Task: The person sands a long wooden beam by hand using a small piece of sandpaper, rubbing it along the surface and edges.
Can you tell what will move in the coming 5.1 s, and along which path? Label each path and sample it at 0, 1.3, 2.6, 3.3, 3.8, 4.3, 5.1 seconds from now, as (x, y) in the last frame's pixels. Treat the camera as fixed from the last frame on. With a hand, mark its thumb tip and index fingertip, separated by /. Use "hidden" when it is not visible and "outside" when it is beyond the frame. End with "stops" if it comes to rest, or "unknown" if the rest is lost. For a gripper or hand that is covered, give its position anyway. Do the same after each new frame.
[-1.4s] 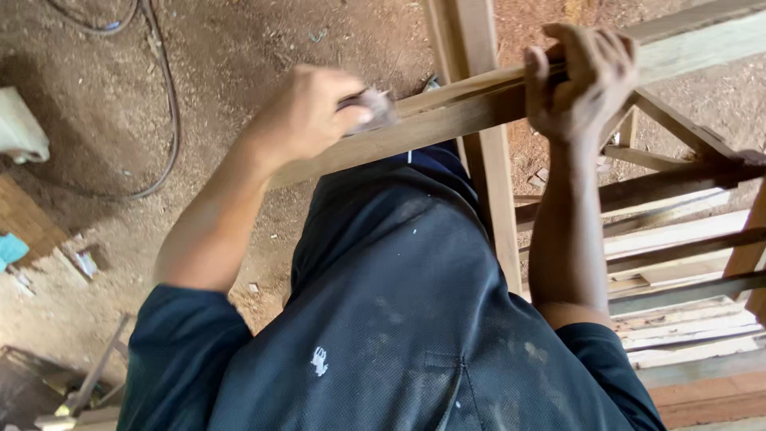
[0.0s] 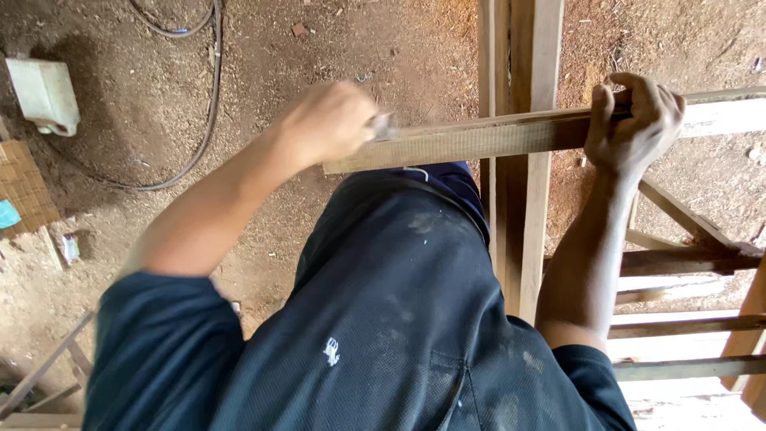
long pale wooden beam: (545, 132) (701, 153) (677, 149) (676, 144) (595, 100) (677, 68) (691, 98)
small folded dark sandpaper: (381, 125) (543, 123) (729, 118) (644, 166) (650, 217) (752, 144) (739, 128)
left hand: (387, 125)/(375, 135) (541, 127)/(533, 123) (717, 114)/(696, 120) (635, 158)/(621, 159) (591, 132)/(621, 69) (609, 52)/(662, 23) (625, 41)/(693, 39)
right hand: (612, 93)/(614, 88) (658, 177)/(765, 110) (720, 149)/outside (647, 167)/(678, 132) (645, 222)/(652, 218) (760, 150)/(765, 161) (741, 131)/(746, 131)

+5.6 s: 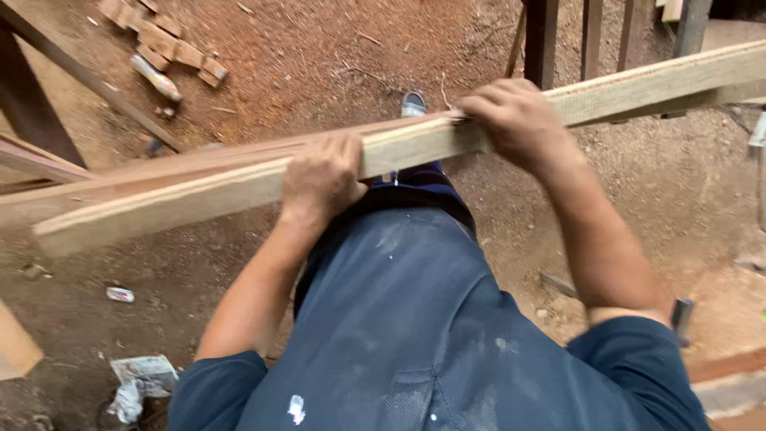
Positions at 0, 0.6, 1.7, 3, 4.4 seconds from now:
long pale wooden beam: (407, 144) (414, 146) (406, 143) (420, 163) (428, 141)
small folded dark sandpaper: (461, 119) (445, 147) (385, 144) (432, 160) (578, 96)
left hand: (354, 169)/(351, 148) (346, 173)/(343, 150) (377, 170)/(350, 150) (340, 157)/(341, 165) (352, 151)/(359, 140)
right hand: (469, 114)/(460, 106) (443, 126)/(441, 121) (400, 134)/(394, 123) (433, 147)/(426, 136) (566, 94)/(573, 90)

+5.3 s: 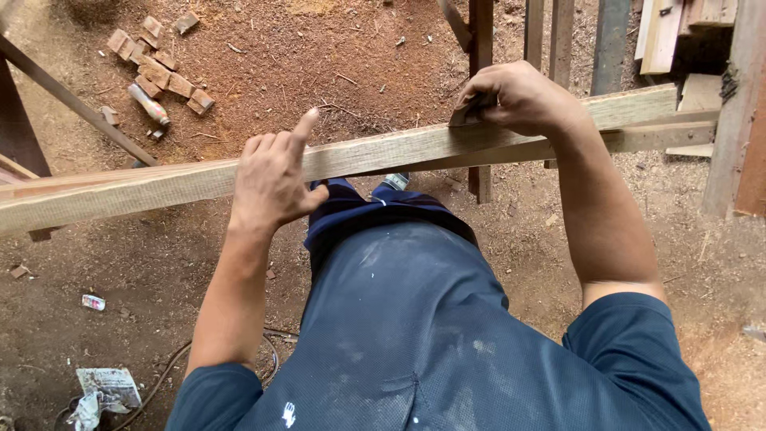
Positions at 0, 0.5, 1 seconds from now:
small folded dark sandpaper: (468, 113) (444, 115) (430, 115)
left hand: (323, 186)/(309, 127) (351, 135)/(350, 136) (346, 136)/(347, 138)
right hand: (476, 112)/(462, 101) (449, 111)/(443, 109) (440, 103)/(433, 104)

